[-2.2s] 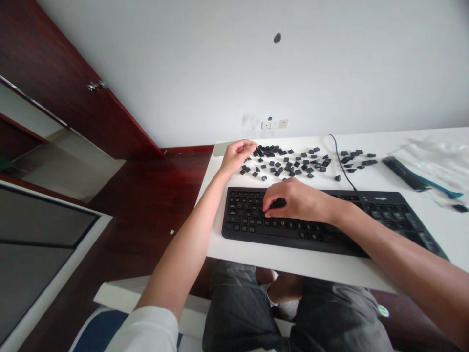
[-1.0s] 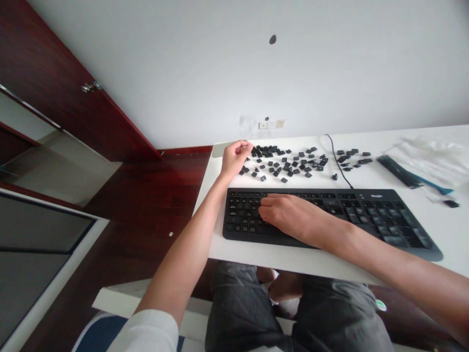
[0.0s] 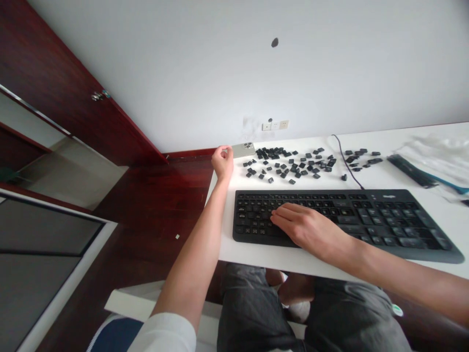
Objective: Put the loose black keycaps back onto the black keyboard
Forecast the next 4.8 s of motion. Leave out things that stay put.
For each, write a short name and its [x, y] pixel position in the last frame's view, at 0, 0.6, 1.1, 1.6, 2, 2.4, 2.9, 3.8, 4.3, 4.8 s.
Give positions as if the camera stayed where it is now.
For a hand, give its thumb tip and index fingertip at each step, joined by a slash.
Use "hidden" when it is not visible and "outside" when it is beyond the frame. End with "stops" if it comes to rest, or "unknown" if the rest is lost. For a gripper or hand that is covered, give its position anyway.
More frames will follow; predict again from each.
black keycap: hidden hidden [266, 159] [267, 158] [284, 150] [286, 154] [292, 159] [301, 154] [301, 154] [306, 148]
left hand: [231, 147]/[232, 150] [232, 147]/[233, 149] [233, 148]/[234, 150] [238, 148]/[239, 151] [272, 157]/[268, 147] [265, 153]/[262, 155] [242, 147]/[241, 156] [246, 146]/[244, 156] stops
right hand: [281, 223]/[280, 231] [285, 181]/[282, 184] [270, 161]/[265, 161] [272, 160]/[266, 161] [287, 147]/[282, 150] [287, 153]/[284, 155] [301, 158]/[290, 161] [304, 155]/[298, 157] [306, 154]/[300, 155] [307, 145]/[304, 149]

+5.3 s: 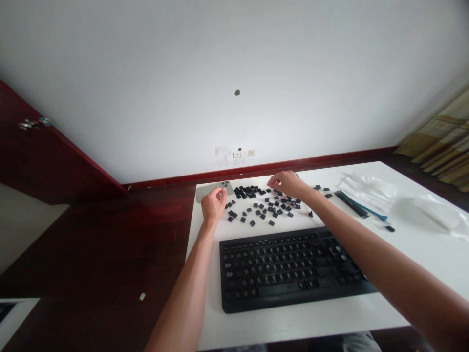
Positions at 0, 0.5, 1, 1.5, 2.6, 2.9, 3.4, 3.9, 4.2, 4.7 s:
black keycap: [268, 190] [263, 191] [254, 197] [253, 199] [255, 213] [229, 263] [228, 268] stops
left hand: [225, 189]/[224, 198] [227, 190]/[226, 198] [251, 200]/[250, 194] [255, 204]/[254, 192] [245, 200]/[242, 202] [232, 191]/[230, 196] stops
right hand: [272, 186]/[268, 188] [265, 192]/[264, 192] [257, 194]/[253, 197] [256, 201]/[252, 197] [258, 219]/[252, 211] [234, 264]/[226, 263] [230, 270]/[229, 278] [232, 265]/[227, 271] [231, 256]/[221, 250] [232, 267]/[226, 268]

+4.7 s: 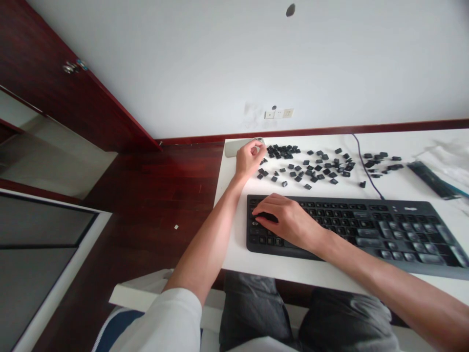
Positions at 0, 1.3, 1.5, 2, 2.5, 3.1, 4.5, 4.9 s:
right hand: [259, 217]/[254, 217] [260, 222]/[260, 227] [262, 223]/[262, 230] [260, 222]/[259, 228] [257, 221]/[256, 225] [256, 215]/[255, 223] [257, 220]/[256, 225] [260, 226]/[259, 228]

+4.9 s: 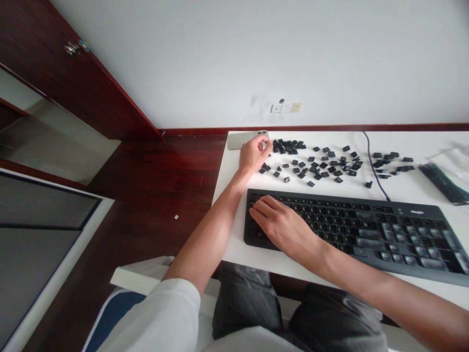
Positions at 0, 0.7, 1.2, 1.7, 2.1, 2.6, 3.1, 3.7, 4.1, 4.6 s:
black keycap: hidden hidden hidden [283, 150] [286, 146] [304, 148] [303, 156] [300, 154] [315, 151] [307, 151]
left hand: [271, 143]/[269, 149] [271, 142]/[268, 148] [263, 135]/[263, 146] [261, 135]/[261, 146] [266, 132]/[263, 142] [295, 146]/[296, 144] [306, 163]/[302, 156] [309, 166]/[296, 156] [289, 145]/[277, 145] [258, 126]/[247, 138]
right hand: [259, 220]/[258, 222] [262, 209]/[256, 208] [294, 168]/[287, 170] [286, 153]/[282, 153] [286, 145]/[289, 149] [307, 146]/[308, 153] [308, 148]/[298, 164] [302, 157]/[300, 156] [317, 152]/[313, 150] [308, 152]/[308, 153]

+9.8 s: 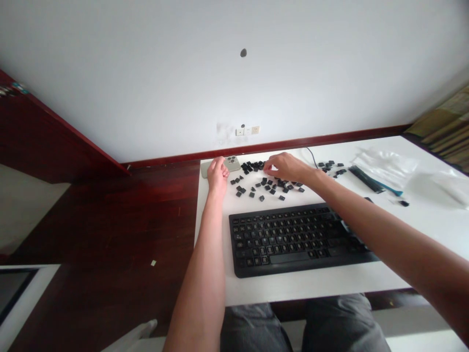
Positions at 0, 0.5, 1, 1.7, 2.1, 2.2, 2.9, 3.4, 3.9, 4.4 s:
black keycap: hidden hidden hidden [257, 178] [257, 177] [256, 179] [260, 218] [258, 234] stops
left hand: [225, 154]/[222, 162] [225, 154]/[222, 162] [225, 154]/[221, 164] [247, 174]/[239, 177] [244, 175]/[241, 175] [245, 174]/[242, 174] stops
right hand: [267, 171]/[264, 175] [266, 177]/[261, 179] [266, 176]/[258, 174] [263, 177]/[258, 179] [262, 177]/[256, 177] [260, 180]/[255, 180] [264, 217]/[259, 219] [263, 235]/[255, 234] [262, 235]/[257, 236] [261, 233]/[259, 241]

